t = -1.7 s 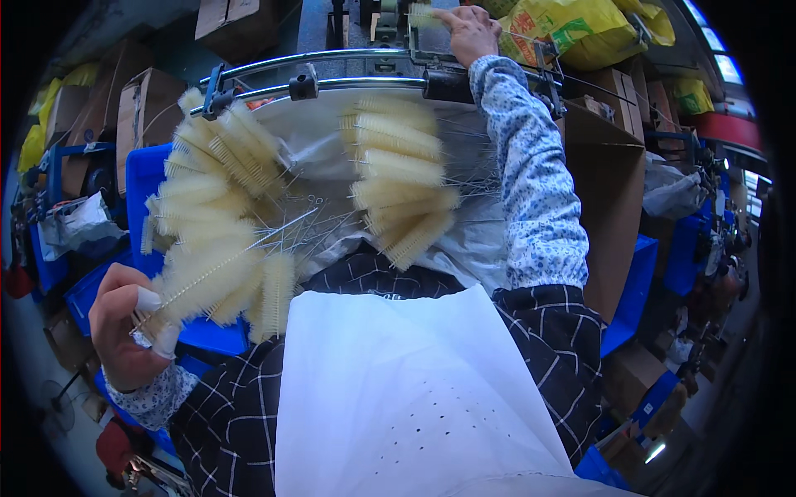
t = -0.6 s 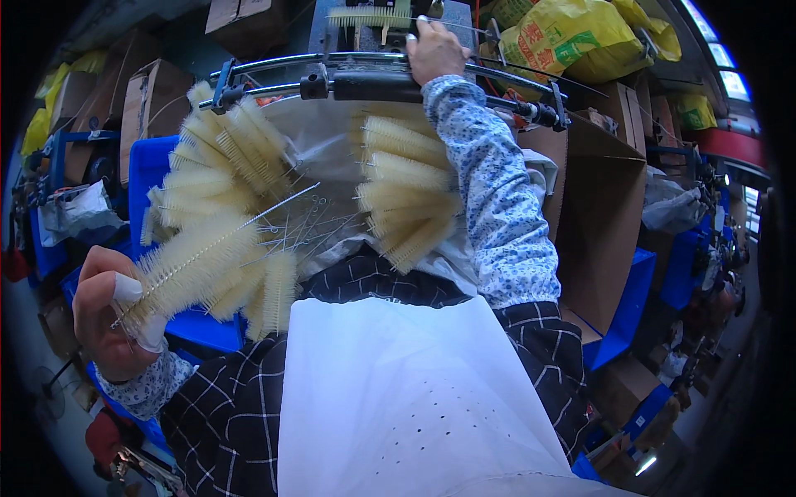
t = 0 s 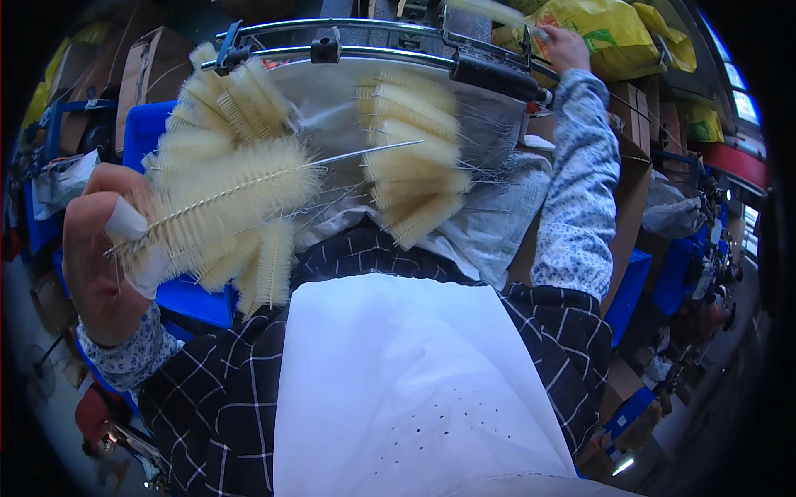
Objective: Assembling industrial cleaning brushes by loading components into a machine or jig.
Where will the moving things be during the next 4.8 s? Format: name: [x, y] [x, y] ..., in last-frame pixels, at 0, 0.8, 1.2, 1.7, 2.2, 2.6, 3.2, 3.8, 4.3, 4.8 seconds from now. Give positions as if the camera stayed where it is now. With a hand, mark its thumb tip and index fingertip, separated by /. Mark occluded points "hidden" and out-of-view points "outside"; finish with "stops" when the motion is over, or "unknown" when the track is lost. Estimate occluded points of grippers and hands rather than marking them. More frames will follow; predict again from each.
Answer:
sliding metal carriage with black grip: [493, 77] [493, 77] [493, 77] [493, 77] [493, 77] [498, 72] [417, 52] [496, 75] stops
cream bristle wire brush: [218, 199] [456, 22] [481, 20] [487, 21] [480, 14] [487, 14] outside [495, 17] [477, 114] [429, 192]
cream bristle wire brush: [275, 262] [275, 262] [278, 238] [253, 217] [245, 216] [235, 206] [211, 200] [185, 204] [265, 193] [465, 17]
left hand: [153, 274]/[126, 210] [267, 295]/[270, 244] [270, 298]/[280, 266] [230, 302]/[217, 279] [201, 308]/[168, 249] [189, 311]/[152, 241] [183, 296]/[139, 240] [137, 286]/[111, 227] [179, 229]/[170, 178] [207, 269]/[196, 200]
right hand: [550, 34]/[552, 28] [485, 56]/[473, 39] [499, 36]/[493, 21] [504, 36]/[499, 23] [501, 31]/[491, 15] [518, 40]/[536, 21] [455, 18]/[462, 10] [534, 39]/[539, 35] [558, 119]/[541, 91] [487, 52]/[480, 33]

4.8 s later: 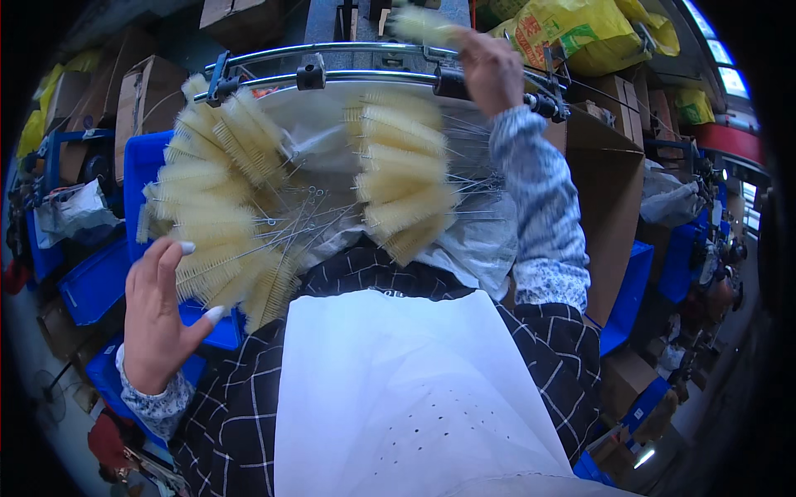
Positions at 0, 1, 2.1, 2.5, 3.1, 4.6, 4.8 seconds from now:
sliding metal carriage with black grip: [455, 83] [471, 83] [441, 76] [475, 88] [475, 88] [468, 83] [459, 80]
cream bristle wire brush: [425, 27] [459, 19] [430, 11] [478, 18] hidden hidden hidden
cream bristle wire brush: [209, 272] [189, 257] [180, 261] [186, 218] [323, 207] [457, 18] [448, 14]
left hand: [208, 309]/[188, 249] [145, 308]/[113, 267] [118, 324]/[96, 267] [110, 279]/[91, 207] [286, 260]/[268, 186] [136, 318]/[99, 275] [124, 315]/[88, 269]
right hand: [453, 60]/[443, 41] [484, 38]/[496, 14] [467, 36]/[474, 22] [530, 38]/[530, 29] [368, 196]/[332, 161] [486, 42]/[504, 20] [488, 40]/[498, 24]

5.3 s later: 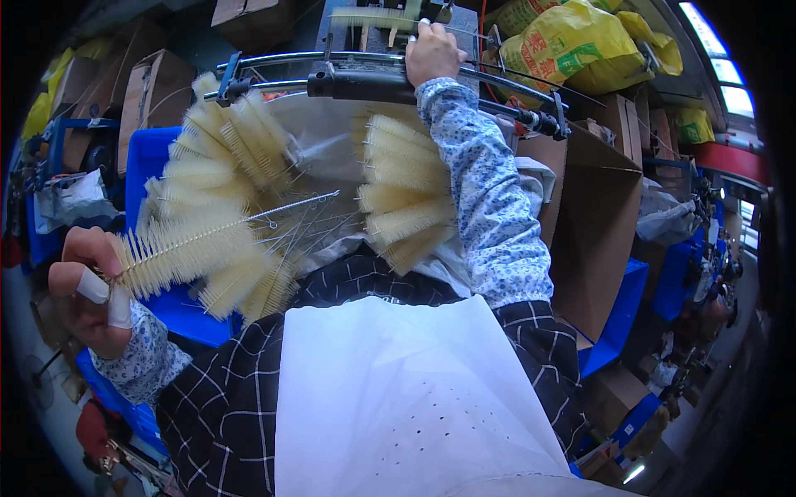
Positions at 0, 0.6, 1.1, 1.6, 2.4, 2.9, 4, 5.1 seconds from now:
sliding metal carriage with black grip: [374, 86] [472, 101] [472, 101] [472, 101] [472, 101] [468, 99] [475, 100] [475, 100]
cream bristle wire brush: [373, 17] [475, 34] [461, 139] [436, 175] stops
cream bristle wire brush: [184, 246] [172, 226] [260, 222] [461, 43] [452, 30] [462, 33] [473, 33] hidden
cream bristle wire brush: hidden hidden hidden [228, 244] [232, 240] [184, 214] [170, 204] [466, 42]
left hand: [129, 321]/[88, 269] [86, 295]/[71, 238] [175, 252]/[155, 190] [215, 269]/[209, 220] [199, 272]/[201, 215] [122, 261]/[95, 216] [97, 241]/[65, 192] [200, 269]/[197, 226]
right hand: [417, 40]/[424, 30] [520, 54]/[523, 50] [537, 141]/[518, 111] [472, 70]/[465, 53] [471, 43]/[460, 28] [498, 61]/[509, 45] [517, 53]/[519, 45] [492, 60]/[485, 47]

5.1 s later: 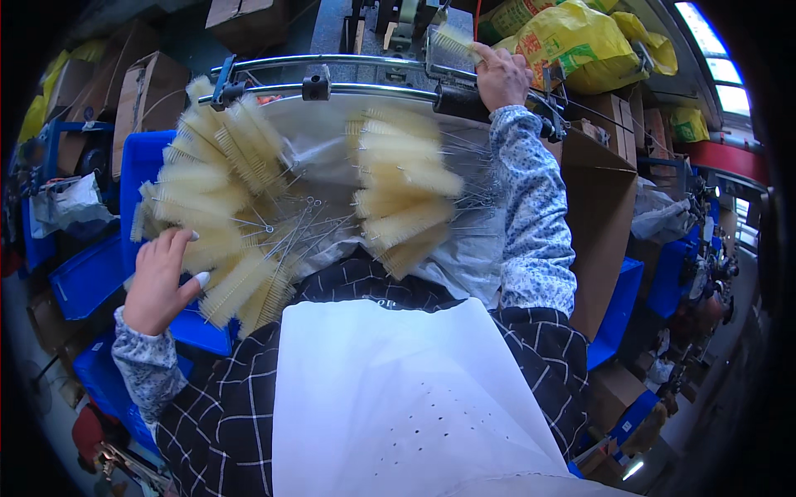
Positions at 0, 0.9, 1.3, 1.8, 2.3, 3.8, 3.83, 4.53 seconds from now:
sliding metal carriage with black grip: [468, 102] [468, 102] [469, 104] [402, 91] [429, 92] [460, 103] stops
cream bristle wire brush: [456, 43] [445, 34] [458, 37] [396, 23] [421, 26] [391, 113] stops
cream bristle wire brush: [205, 246] [166, 263] [151, 262] [138, 269] [135, 263] [449, 41] stops
cream bristle wire brush: hidden hidden hidden hidden hidden [203, 224] [203, 224] [179, 241]
left hand: [196, 276]/[192, 234] [132, 309]/[118, 278] [104, 297]/[92, 273] [86, 318]/[66, 269] [59, 296]/[67, 287] [173, 234]/[171, 202] [174, 240]/[173, 208] [136, 296]/[123, 263]
right hand: [483, 61]/[476, 48] [470, 52]/[458, 37] [491, 63]/[510, 42] [437, 47]/[446, 34] [457, 51]/[464, 38] [472, 59]/[468, 45] stops

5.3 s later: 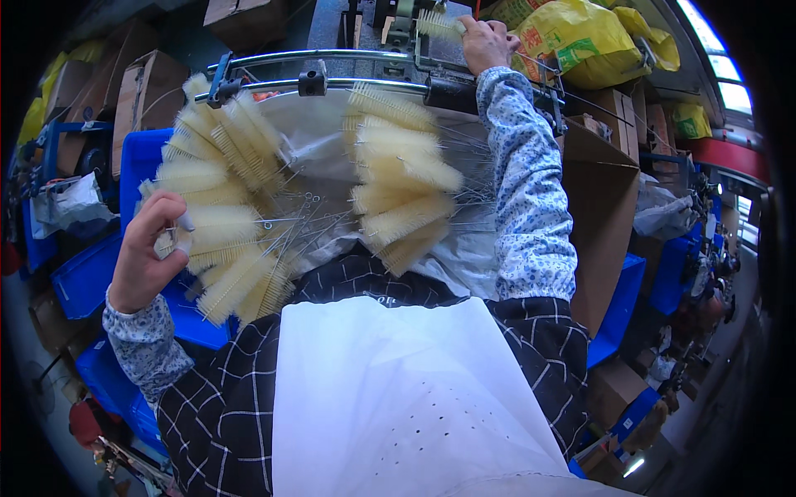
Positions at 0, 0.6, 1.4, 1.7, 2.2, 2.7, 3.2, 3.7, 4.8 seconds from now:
sliding metal carriage with black grip: [456, 94] [458, 96] [427, 90] [470, 98] [470, 98] [470, 98] [470, 98] [470, 98] [372, 84]
cream bristle wire brush: [442, 26] [448, 25] [419, 22] [467, 29] [466, 89] [417, 111] stops
cream bristle wire brush: [218, 227] [177, 239] [143, 241] [132, 203] [270, 158] [459, 33] [450, 34] [444, 26] [370, 16]
cream bristle wire brush: hidden hidden hidden hidden hidden hidden [252, 149] [260, 153] [158, 142]
left hand: [177, 258]/[180, 225] [132, 277]/[117, 254] [84, 295]/[73, 266] [56, 241]/[59, 218] [170, 168]/[189, 90] [239, 166]/[263, 108] [241, 145]/[268, 129] [233, 159]/[253, 138] [94, 181]/[97, 110]
right hand: [465, 34]/[459, 21] [486, 54]/[499, 37] [461, 49]/[465, 35] [520, 47]/[524, 39] [544, 120]/[534, 88] [489, 56]/[477, 41] [472, 51]/[468, 38] [473, 40]/[458, 23] [412, 38]/[422, 22]

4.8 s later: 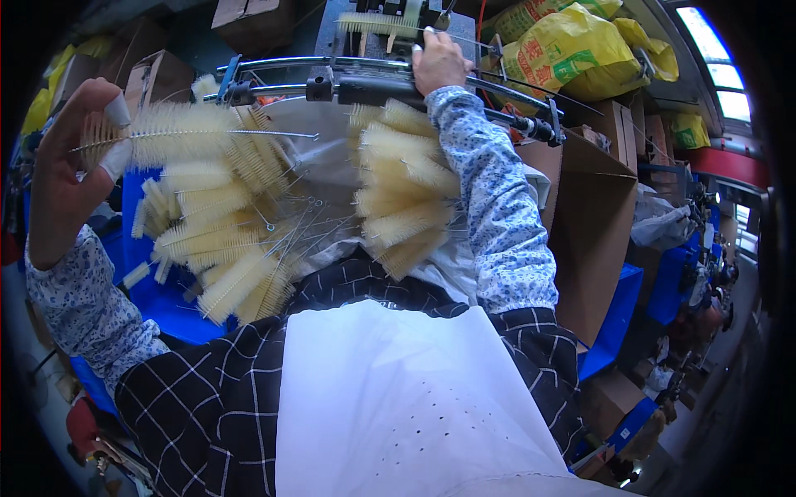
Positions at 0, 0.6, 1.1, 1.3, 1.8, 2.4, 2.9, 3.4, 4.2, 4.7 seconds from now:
sliding metal carriage with black grip: [379, 91] [463, 105] [463, 105] [463, 105] [463, 105] [463, 105] [453, 100] [375, 89] [453, 110] [453, 110]
cream bristle wire brush: [378, 25] [468, 40] hidden hidden hidden hidden hidden hidden hidden hidden
cream bristle wire brush: [172, 134] [241, 76] [386, 87] [427, 57] [451, 46] [451, 37] [444, 35] [373, 25] [496, 48] [406, 119]
cream bristle wire brush: [252, 159] [252, 159] [252, 159] [252, 159] [248, 161] [243, 146] [203, 126] [202, 113] [262, 69] [413, 56]
left hand: [105, 166]/[114, 97] [143, 95]/[158, 34] [372, 102]/[387, 60] [280, 148]/[296, 83] [224, 159]/[243, 129] [216, 153]/[230, 120] [137, 146]/[159, 75] [130, 134]/[151, 57] [131, 70]/[168, 40] [329, 116]/[335, 65]
right hand: [418, 48]/[428, 33] [519, 61]/[521, 53] [416, 114]/[395, 85] [455, 75]/[444, 63] [470, 59]/[460, 47] [470, 51]/[470, 25] [480, 63]/[492, 49] [411, 48]/[422, 33] [554, 80]/[550, 73] [439, 88]/[427, 66]

